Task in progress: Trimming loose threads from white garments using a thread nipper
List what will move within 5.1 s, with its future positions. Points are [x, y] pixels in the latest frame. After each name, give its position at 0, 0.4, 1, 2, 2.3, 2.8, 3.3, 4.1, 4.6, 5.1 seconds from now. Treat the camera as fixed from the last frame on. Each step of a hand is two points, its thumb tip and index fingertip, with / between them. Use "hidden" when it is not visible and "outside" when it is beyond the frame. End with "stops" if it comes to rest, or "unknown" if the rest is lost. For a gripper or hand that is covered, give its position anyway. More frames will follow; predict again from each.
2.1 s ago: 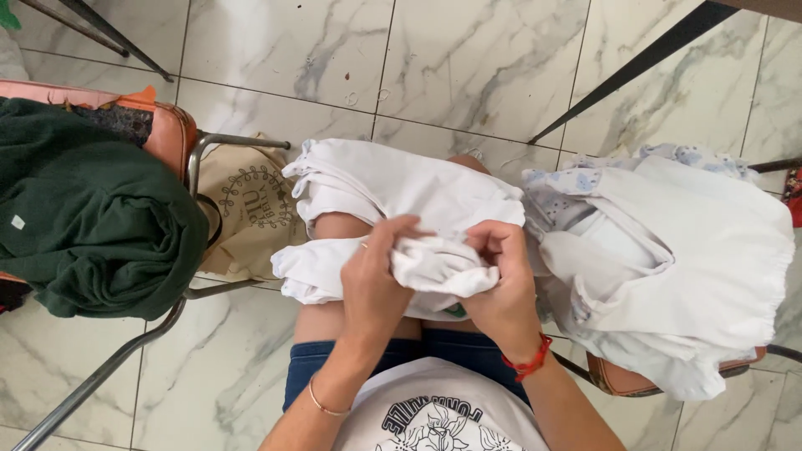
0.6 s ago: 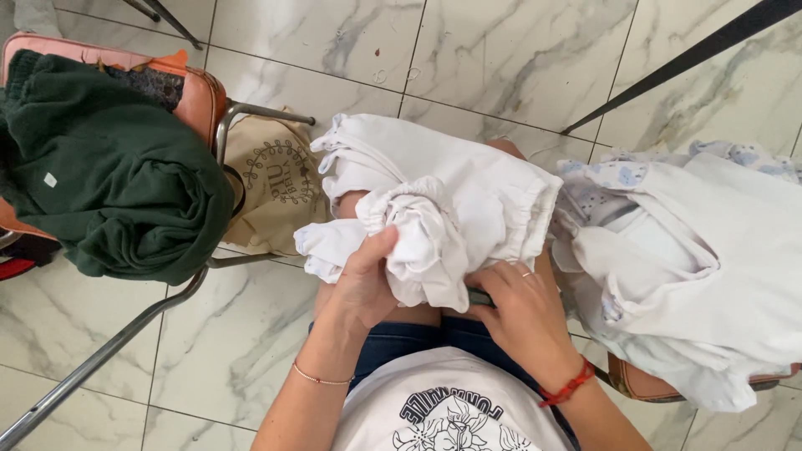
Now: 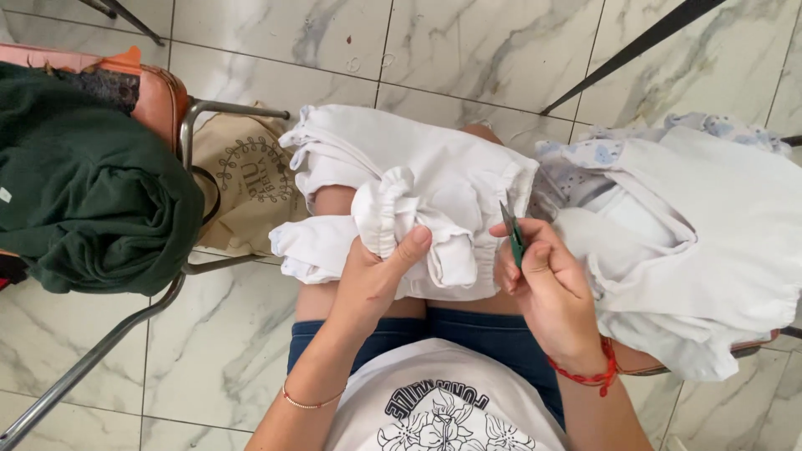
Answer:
white baby pants: [414, 228] [405, 225] [404, 222] [416, 222] [420, 221] [415, 221] [429, 241] [426, 236] [390, 213] [264, 183]
green thread nipper: [514, 236] [558, 244] [485, 259] [522, 277] [537, 265] [540, 251] [553, 241] [539, 242] [479, 252] [452, 272]
left hand: [426, 232]/[424, 207] [417, 232]/[411, 196] [414, 228]/[423, 211] [468, 262]/[433, 226] [474, 271]/[438, 228] [453, 251]/[429, 213] [438, 247]/[441, 217] [444, 245]/[445, 215] [409, 239]/[407, 209] [313, 196]/[313, 177]
right hand: [539, 238]/[493, 226] [519, 238]/[505, 242] [493, 274]/[486, 288] [468, 249]/[515, 289] [476, 246]/[520, 281] [479, 247]/[518, 271] [487, 242]/[527, 259] [479, 233]/[515, 259] [470, 264]/[492, 261] [467, 261]/[458, 261]

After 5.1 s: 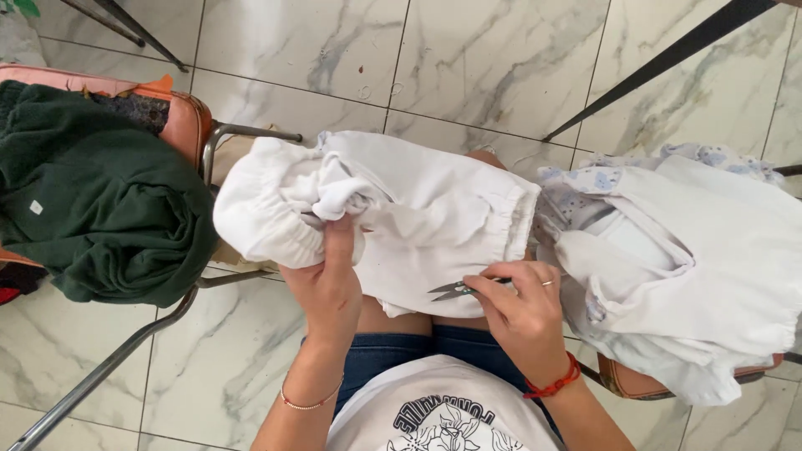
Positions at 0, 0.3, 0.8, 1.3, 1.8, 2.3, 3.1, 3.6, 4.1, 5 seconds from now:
white baby pants: [301, 200] [425, 216] [448, 264] [483, 274] [475, 276] [450, 268] [423, 232] [474, 222] [479, 234] [495, 248]
left hand: [343, 213]/[343, 197] [467, 298]/[468, 231] [446, 262]/[430, 197] [480, 314]/[459, 282] [467, 305]/[449, 275] [440, 275]/[436, 271] [394, 233]/[357, 261] [485, 315]/[497, 239] [471, 249]/[459, 232] [459, 237]/[476, 227]
right hand: [477, 279]/[470, 278] [449, 342]/[495, 238] [467, 263]/[469, 248] [501, 242]/[505, 260] [483, 250]/[488, 233] [451, 270]/[462, 274] [619, 232]/[605, 235] [465, 260]/[526, 180] [471, 233]/[476, 202] [493, 251]/[507, 213]

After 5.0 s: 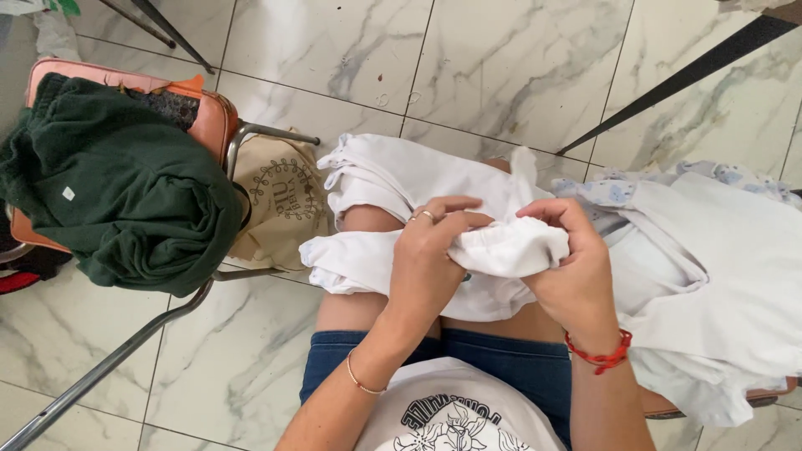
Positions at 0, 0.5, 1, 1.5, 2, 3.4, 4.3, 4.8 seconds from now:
white baby pants: [508, 244] [479, 250] [485, 272] [498, 285] [483, 278] [438, 218] [441, 219] [712, 290]
left hand: [473, 232]/[490, 222] [448, 224]/[439, 222] [457, 241]/[450, 253] [498, 279]/[463, 288] [484, 314]/[482, 301] [392, 234]/[389, 247] [383, 234]/[382, 234] outside
right hand: [505, 248]/[521, 210] [476, 261]/[513, 222] [494, 241]/[508, 236] [515, 240]/[527, 237] [502, 258]/[503, 233] [499, 208]/[488, 194] [585, 147]/[615, 137] outside

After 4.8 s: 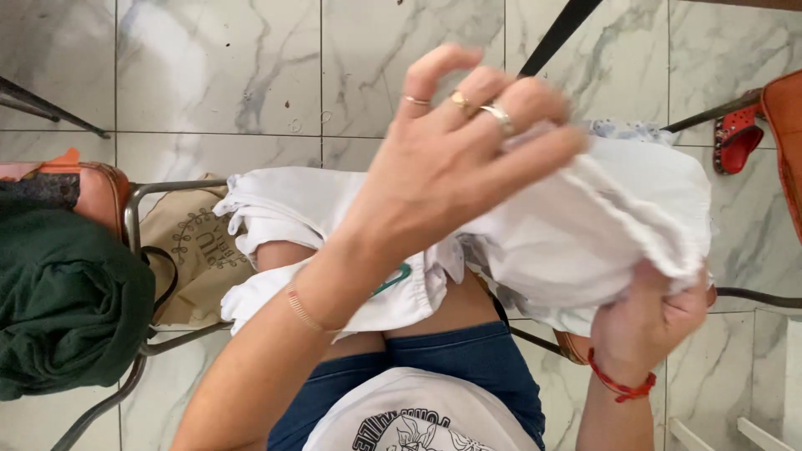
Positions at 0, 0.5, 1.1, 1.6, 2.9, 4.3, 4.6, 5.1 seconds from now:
white baby pants: [589, 232] [609, 221] stops
green thread nipper: [375, 278] [375, 278] [375, 278] [375, 278] [448, 231] [454, 250] [449, 247] [458, 230]
white baby pants: [320, 219] [320, 219] [320, 219] [320, 219] [300, 224] [294, 218] [290, 216] [285, 214]
left hand: [556, 113]/[583, 134] [352, 231]/[357, 226] [341, 265]/[346, 262] [330, 281]/[334, 266] [406, 251]/[394, 237] [396, 231]/[395, 237] [394, 226]/[398, 232] [377, 223]/[374, 226]
right hand: [649, 250]/[666, 232] [540, 255]/[534, 250] [515, 209]/[523, 204] [410, 177]/[427, 141] [414, 230]/[423, 235] [429, 248]/[447, 255] [424, 246]/[443, 250] [432, 227]/[437, 239]

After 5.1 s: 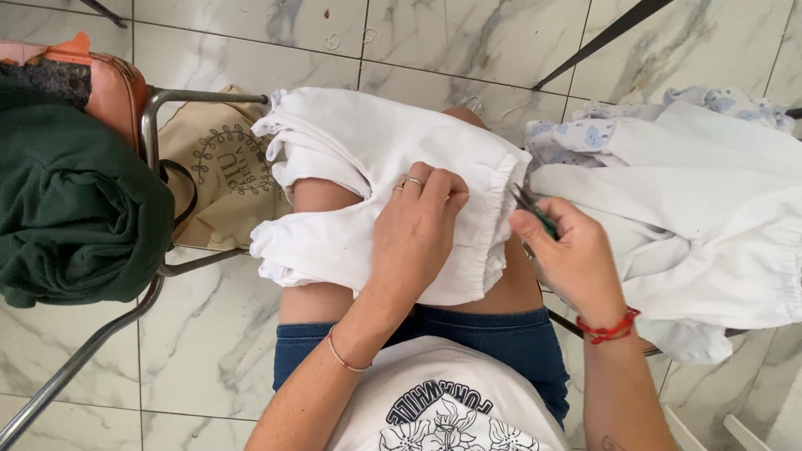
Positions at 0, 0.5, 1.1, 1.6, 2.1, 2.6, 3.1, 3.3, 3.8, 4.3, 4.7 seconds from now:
green thread nipper: [535, 213] [538, 219] [530, 237] [521, 233] [521, 236] [533, 230] [559, 219] [553, 219] [539, 219] [551, 228] [565, 230]
left hand: [456, 194]/[453, 197] [488, 221]/[475, 223] [481, 218]/[470, 224] [468, 212]/[470, 212] [480, 210]/[470, 216] [485, 206]/[475, 208] [465, 225]/[459, 215] [442, 220]/[451, 215] [429, 222]/[437, 214] [440, 273]/[419, 256] [424, 274]/[415, 285]
right hand: [519, 210]/[517, 223] [506, 214]/[504, 223] [514, 246]/[533, 234] [509, 237]/[525, 241] [510, 234]/[525, 241] [514, 231]/[524, 238] [517, 210]/[542, 228] [506, 214]/[537, 236] [487, 220]/[522, 233] [499, 229]/[532, 245] [513, 225]/[549, 242]

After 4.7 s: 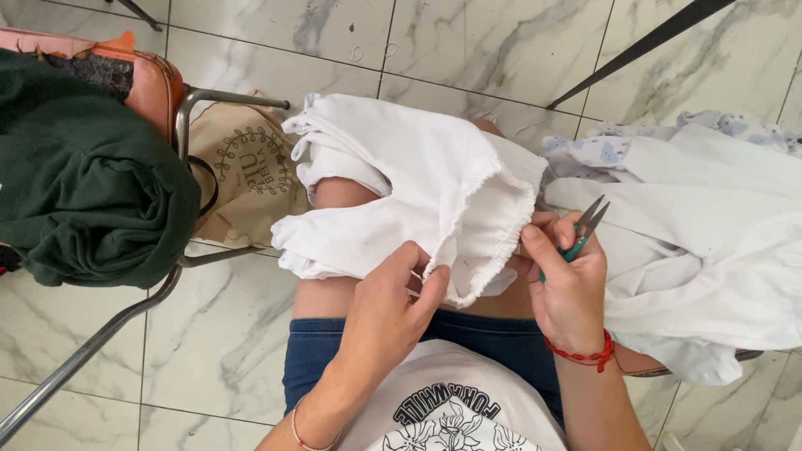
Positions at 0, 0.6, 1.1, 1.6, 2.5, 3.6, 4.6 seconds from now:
green thread nipper: [580, 233] [569, 246] [486, 250] [466, 194] [479, 230] [495, 239] [494, 246]
white baby pants: [420, 200] [403, 206] [395, 190] [405, 222] [380, 205] [383, 205] [389, 203]
left hand: [443, 268]/[432, 280] [351, 248]/[372, 236] [435, 246]/[430, 198] [418, 198]/[428, 214] [435, 252]/[425, 248] [443, 233]/[452, 245] [448, 236]/[459, 254]
right hand: [530, 227]/[565, 245] [514, 246]/[549, 260] [497, 228]/[504, 202] [483, 212]/[456, 207] [464, 229]/[476, 205] [480, 248]/[487, 237] [477, 252]/[487, 245]

